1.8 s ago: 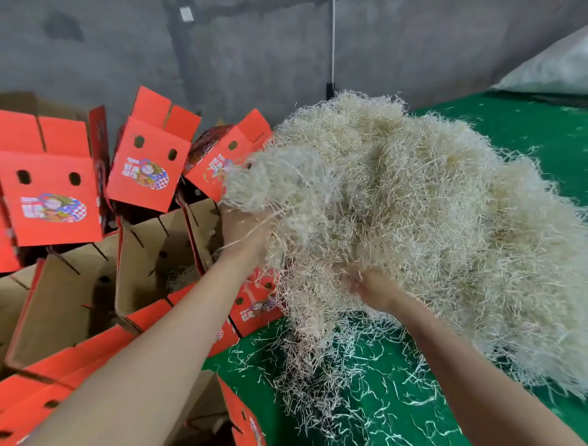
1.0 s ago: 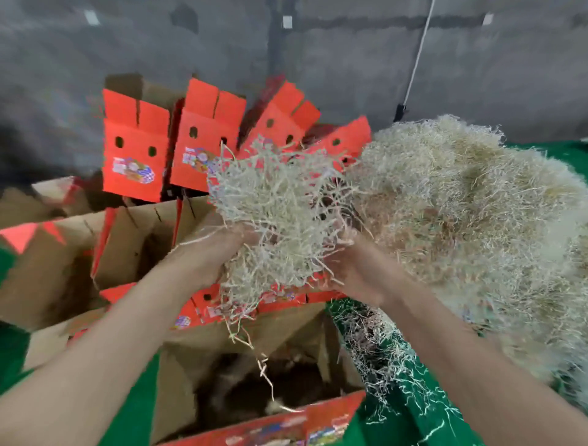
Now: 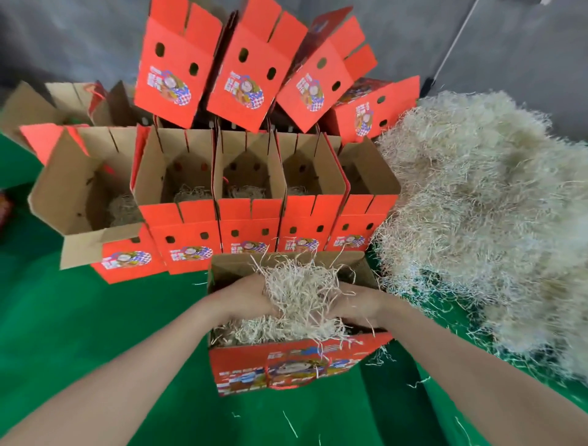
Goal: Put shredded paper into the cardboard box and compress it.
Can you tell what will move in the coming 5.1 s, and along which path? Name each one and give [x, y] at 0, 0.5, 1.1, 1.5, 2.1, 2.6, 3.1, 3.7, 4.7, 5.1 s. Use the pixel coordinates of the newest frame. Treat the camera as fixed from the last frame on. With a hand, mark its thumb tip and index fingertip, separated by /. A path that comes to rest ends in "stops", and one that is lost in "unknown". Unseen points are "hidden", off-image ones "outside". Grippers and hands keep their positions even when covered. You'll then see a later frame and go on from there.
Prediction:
bunch of pale shredded paper: [294, 303] [295, 306] [292, 300] [291, 308] [291, 307] [299, 292] [295, 290] [297, 293] [292, 293] [290, 289]
left hand: [279, 311]/[268, 286] [288, 321]/[254, 284] [297, 310]/[282, 284] [280, 310]/[285, 288] [268, 282]/[259, 273] [301, 268]/[292, 251] [263, 280]/[248, 247] [285, 310]/[280, 282] [254, 262]/[259, 257] [279, 309]/[285, 260]
right hand: [320, 322]/[314, 286] [333, 312]/[325, 296] [314, 298]/[308, 293] [356, 300]/[350, 298] [338, 301]/[325, 275] [301, 292]/[303, 280] [319, 291]/[327, 275] [299, 291]/[311, 270] [315, 287]/[333, 267] [282, 300]/[286, 284]

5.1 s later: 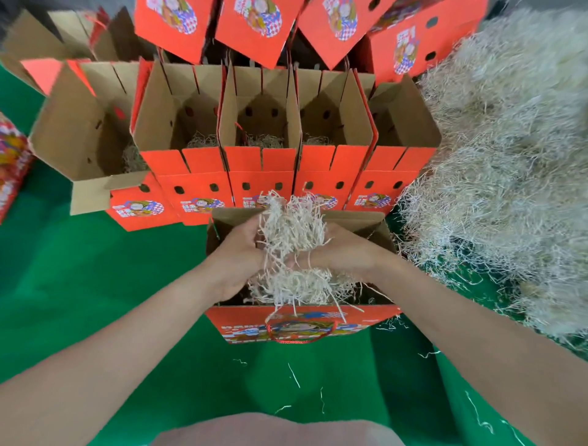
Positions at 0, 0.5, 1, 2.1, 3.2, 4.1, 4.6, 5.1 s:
bunch of pale shredded paper: [296, 250] [293, 246] [308, 254] [301, 245] [301, 246] [310, 273] [297, 284] [292, 294]
left hand: [282, 270]/[292, 218] [277, 258]/[273, 231] [301, 255]/[266, 224] [291, 252]/[279, 238] [281, 236]/[273, 231] [278, 297]/[276, 296] [280, 284]/[266, 278] [254, 273]/[250, 278]
right hand: [284, 262]/[292, 244] [298, 258]/[296, 244] [315, 242]/[339, 225] [319, 241]/[329, 237] [346, 208]/[352, 202] [325, 258]/[334, 268] [337, 262]/[342, 271] [319, 290]/[292, 296]

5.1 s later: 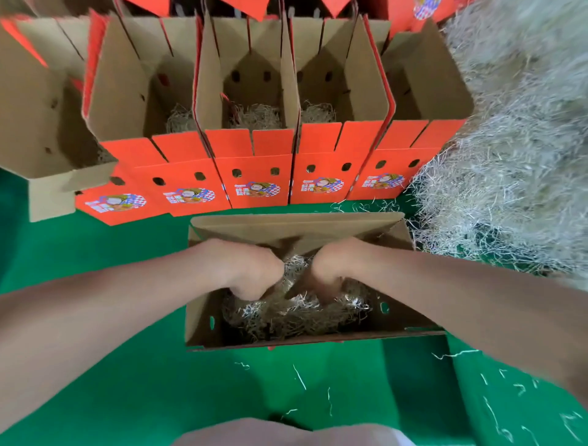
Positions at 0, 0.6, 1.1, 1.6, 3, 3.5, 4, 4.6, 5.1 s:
bunch of pale shredded paper: [294, 303] [280, 299] [278, 299] [300, 293] [277, 308] [294, 312] [294, 308] [281, 300] [294, 310]
left hand: [249, 283]/[245, 289] [235, 318]/[238, 312] [236, 319]/[238, 312] [269, 297]/[265, 292] [235, 335]/[240, 326] [270, 288]/[269, 283] [253, 311]/[252, 310] [241, 334]/[235, 327] [265, 284]/[249, 276]
right hand: [324, 297]/[294, 301] [311, 314]/[304, 307] [314, 310]/[293, 305] [273, 324]/[285, 314] [304, 310]/[287, 299] [318, 285]/[309, 285] [332, 301]/[325, 300] [305, 331]/[298, 328] [332, 277]/[310, 275]

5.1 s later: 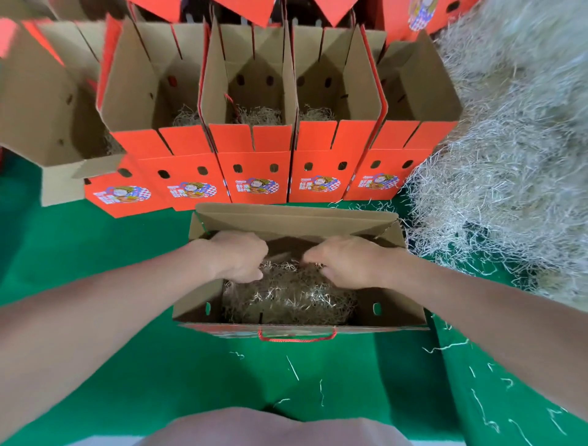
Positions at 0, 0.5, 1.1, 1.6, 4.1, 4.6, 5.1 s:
red cardboard fruit box: [299, 276] [295, 285] [241, 237] outside hidden hidden outside
red cardboard fruit box: hidden outside outside outside hidden [15, 206] outside
left hand: [261, 271]/[245, 263] [206, 262]/[213, 252] [212, 212]/[201, 207] unknown
right hand: [325, 265]/[305, 263] [362, 209]/[375, 218] [325, 155]/[341, 168] outside unknown

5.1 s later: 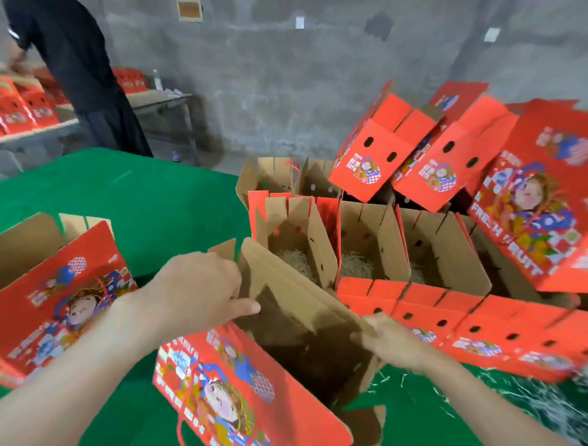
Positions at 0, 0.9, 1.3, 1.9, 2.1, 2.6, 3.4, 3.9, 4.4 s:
red cardboard fruit box: [266, 359] outside outside outside outside outside outside hidden hidden
left hand: [265, 298]/[222, 294] [514, 389]/[507, 376] outside outside outside outside outside outside outside
right hand: [353, 334]/[361, 346] outside outside outside outside outside outside outside outside

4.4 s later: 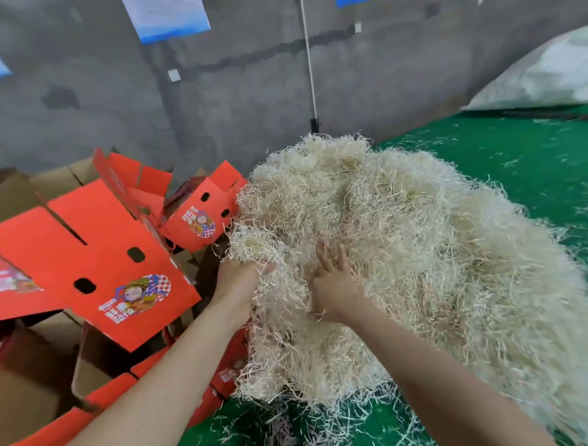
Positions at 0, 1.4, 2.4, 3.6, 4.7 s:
bunch of pale shredded paper: [266, 267] [283, 248] [295, 257] [228, 226] [193, 200]
left hand: [268, 269]/[246, 260] [279, 272]/[277, 279] [268, 275]/[255, 258] [200, 204]/[208, 194] [170, 191]/[171, 193]
right hand: [309, 307]/[303, 279] [314, 252]/[304, 186] [360, 205]/[354, 210] [328, 316]/[326, 294] [259, 273]/[269, 170]

